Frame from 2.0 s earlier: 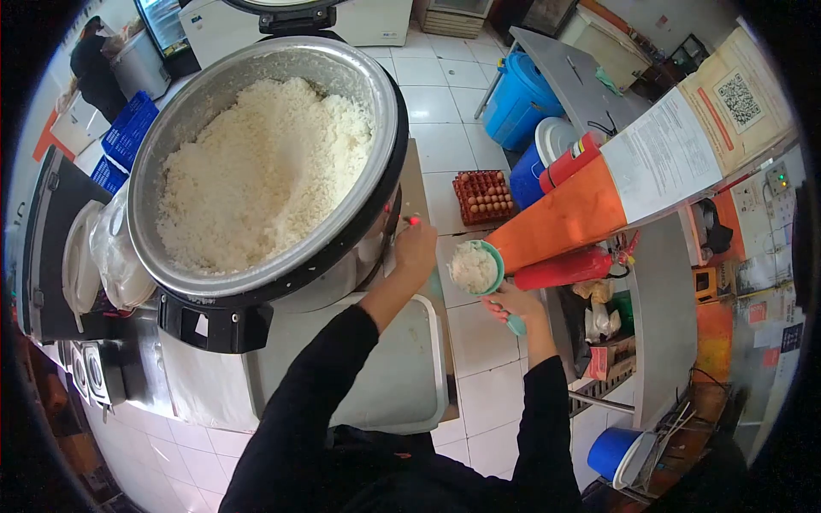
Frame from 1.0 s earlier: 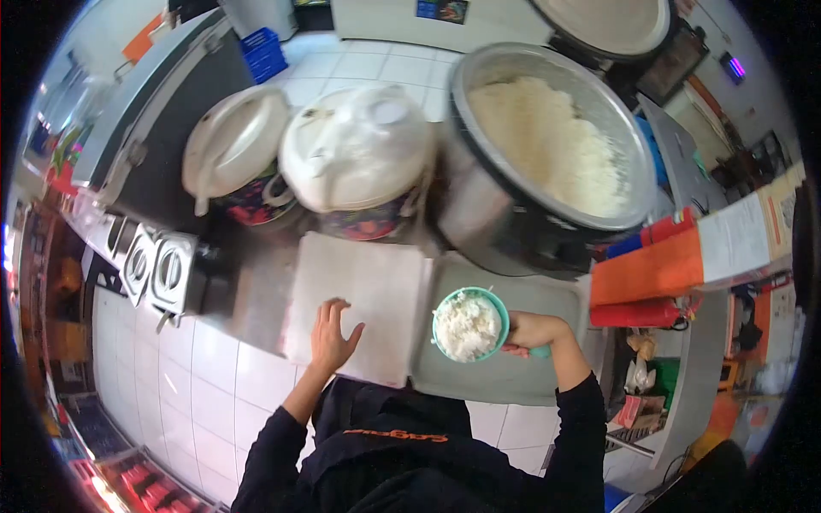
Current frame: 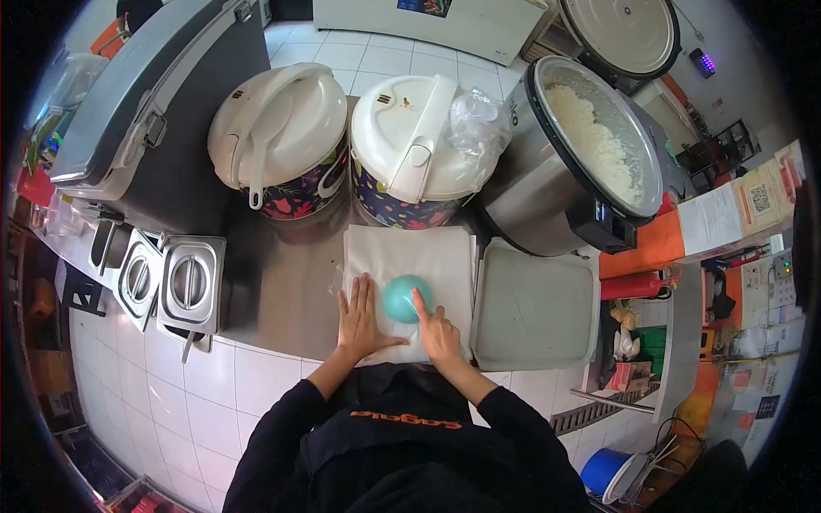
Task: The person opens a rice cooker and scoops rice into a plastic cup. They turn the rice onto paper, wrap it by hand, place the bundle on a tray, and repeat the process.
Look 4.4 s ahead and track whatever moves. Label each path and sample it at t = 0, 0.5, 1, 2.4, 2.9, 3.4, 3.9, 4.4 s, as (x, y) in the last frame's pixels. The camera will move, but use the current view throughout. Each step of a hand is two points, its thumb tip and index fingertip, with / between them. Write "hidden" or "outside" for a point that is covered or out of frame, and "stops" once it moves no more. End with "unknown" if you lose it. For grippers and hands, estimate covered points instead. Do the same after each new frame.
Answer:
teal plastic rice scoop: (407, 300) (455, 275) (585, 132) stops
white paper wrap with rice portion: (409, 290) (409, 290) (410, 299) (407, 300) (403, 309) (400, 303) (396, 304) (404, 300)
left hand: (406, 342)/(367, 281) (385, 356)/(370, 321) (379, 337)/(373, 335) (386, 341)/(382, 326) (356, 324)/(357, 322) (354, 288)/(354, 301) (364, 318)/(366, 305) (401, 280)/(410, 248)
right hand: (429, 322)/(417, 291) (471, 314)/(494, 284) (611, 225)/(576, 192) (457, 338)/(457, 331) (451, 352)/(449, 348) (449, 303)/(457, 316) (408, 331)/(407, 313) (431, 265)/(437, 257)

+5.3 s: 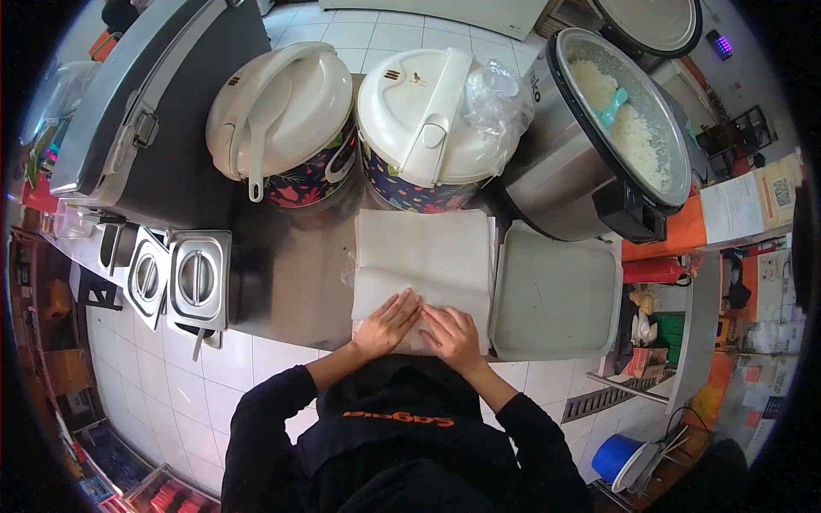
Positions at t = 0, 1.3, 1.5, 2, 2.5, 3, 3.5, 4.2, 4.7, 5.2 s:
white paper wrap with rice portion: (416, 309) (415, 291) (415, 288) (411, 270) (411, 271) (423, 293) (487, 299) (521, 248) stops
left hand: (406, 327)/(418, 306) (392, 297)/(395, 285) (393, 294)/(399, 281) (423, 303)/(421, 294) (406, 269)/(403, 261) (405, 261)/(421, 255) (497, 285)/(500, 267) (518, 269)/(522, 226) (530, 273)/(537, 235) (525, 280)/(519, 243)
right hand: (428, 330)/(427, 314) (439, 306)/(438, 293) (433, 307)/(432, 289) (424, 268)/(422, 259) (417, 289)/(410, 267) (428, 285)/(424, 273) (506, 274)/(480, 278) (536, 238)/(537, 248) (676, 210)/(667, 200) (617, 95)/(617, 89)

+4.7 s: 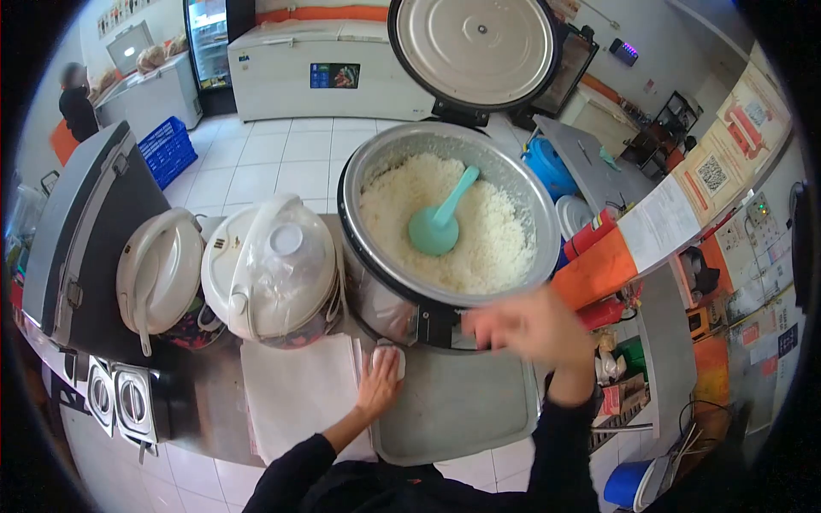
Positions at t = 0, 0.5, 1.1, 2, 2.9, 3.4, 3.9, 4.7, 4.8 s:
teal plastic rice scoop: (437, 223) (434, 198) (405, 258) (463, 266) (433, 261) (451, 229) (424, 246) (465, 222) (479, 205)
left hand: (402, 386)/(396, 352) (389, 397)/(374, 364) (421, 359)/(390, 303) (397, 364)/(399, 328) (379, 374)/(382, 350) (377, 371)/(379, 349) (376, 371)/(377, 348) (365, 380)/(368, 359) (345, 387)/(345, 368)
right hand: (477, 327)/(465, 318) (451, 183)/(451, 176) (438, 253)/(448, 251) (493, 263)/(498, 261) (473, 258)/(479, 257) (478, 236)/(484, 232) (459, 246)/(458, 244) (485, 246)/(502, 255) (495, 237)/(517, 245)

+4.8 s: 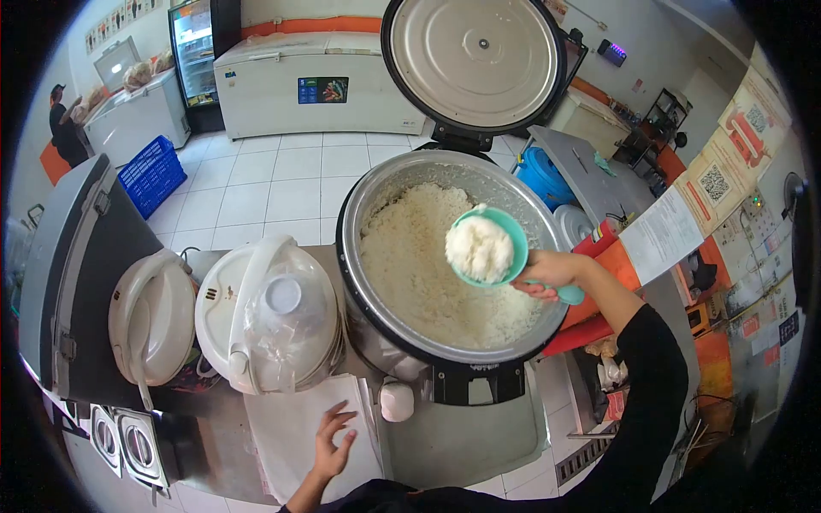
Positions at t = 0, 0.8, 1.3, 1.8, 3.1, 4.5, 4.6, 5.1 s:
teal plastic rice scoop: (491, 249) (306, 454) (303, 508) outside (303, 435) (320, 403) stops
white paper wrap with rice portion: (301, 435) (301, 435) (301, 435) (301, 435) (301, 435) (314, 449) stops
left hand: (357, 436)/(355, 416) (306, 482)/(267, 435) (294, 477)/(259, 438) outside (307, 486)/(263, 439) (296, 477)/(292, 474) (293, 472)/(289, 469) (273, 498)/(278, 492)
right hand: (509, 284)/(532, 290) (339, 463)/(340, 462) (346, 504)/(344, 504) (343, 509)/(335, 507) (332, 426)/(323, 409) (385, 467)/(358, 424) (326, 486)/(321, 461) (363, 489)/(356, 483)

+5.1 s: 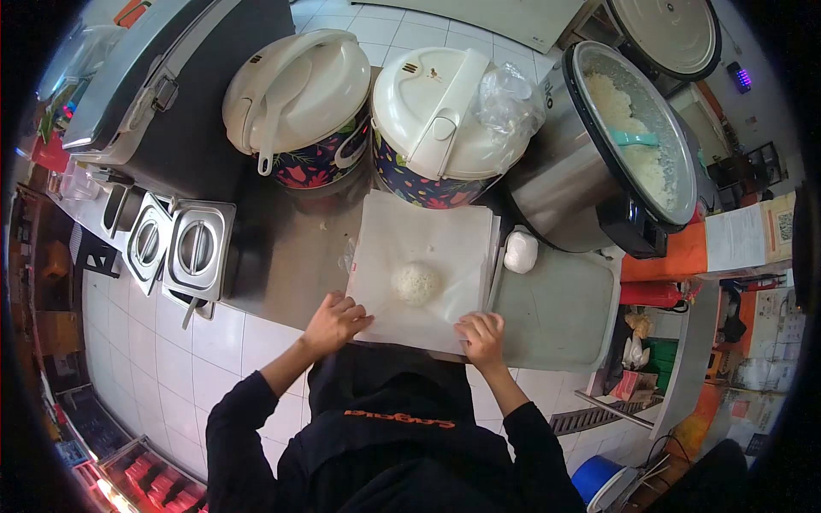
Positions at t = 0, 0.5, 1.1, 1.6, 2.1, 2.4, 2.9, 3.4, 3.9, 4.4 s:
white paper wrap with rice portion: (417, 282) (422, 283) (419, 280) (418, 285) (424, 283) (420, 283) (414, 287) (412, 283) (413, 283) (428, 270)
left hand: (360, 328)/(370, 320) (374, 284)/(369, 287) (359, 272)/(357, 278) (385, 289)/(384, 277) (414, 260)/(429, 229) (395, 298)/(407, 286) (379, 305)/(389, 289) (389, 257)/(381, 250) (386, 287)/(390, 278) (421, 291)/(421, 281)
right hand: (461, 337)/(459, 327) (476, 291)/(472, 300) (477, 300)/(474, 311) (466, 278)/(474, 268) (444, 254)/(449, 247) (426, 304)/(428, 300) (432, 317)/(434, 298) (435, 283)/(445, 275) (432, 302)/(434, 286) (444, 263)/(450, 265)

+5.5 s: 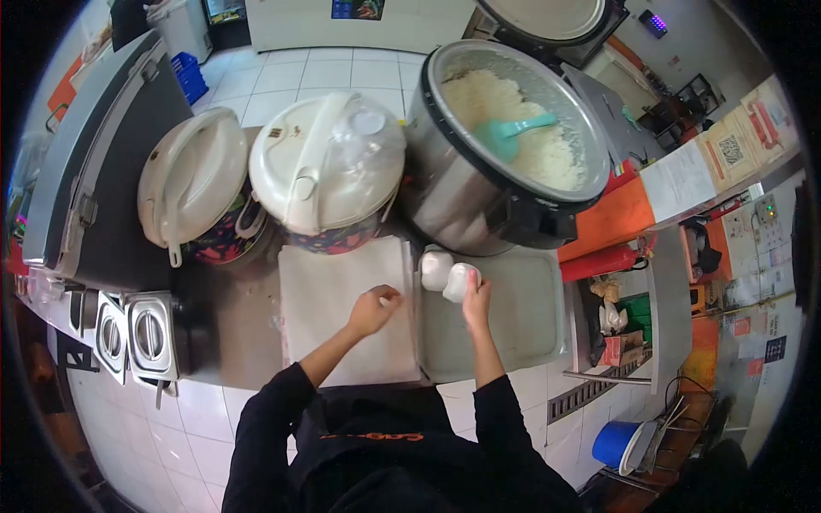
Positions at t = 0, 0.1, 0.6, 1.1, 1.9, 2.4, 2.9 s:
teal plastic rice scoop: (505, 136) (505, 136) (505, 136) (515, 138) (513, 91) (497, 128) (515, 169)
white paper wrap with rice portion: (459, 282) (464, 273) (464, 274) (474, 269) stops
left hand: (403, 303)/(398, 296) (427, 302)/(418, 271) (453, 295)/(438, 253) (470, 292)/(489, 275) (467, 293)/(479, 279) stops
right hand: (467, 270)/(473, 278) (475, 259)/(483, 270) (481, 261)/(482, 267) (559, 130)/(548, 121) (540, 93)/(538, 87) (526, 133)/(525, 131) (537, 174)/(555, 173)

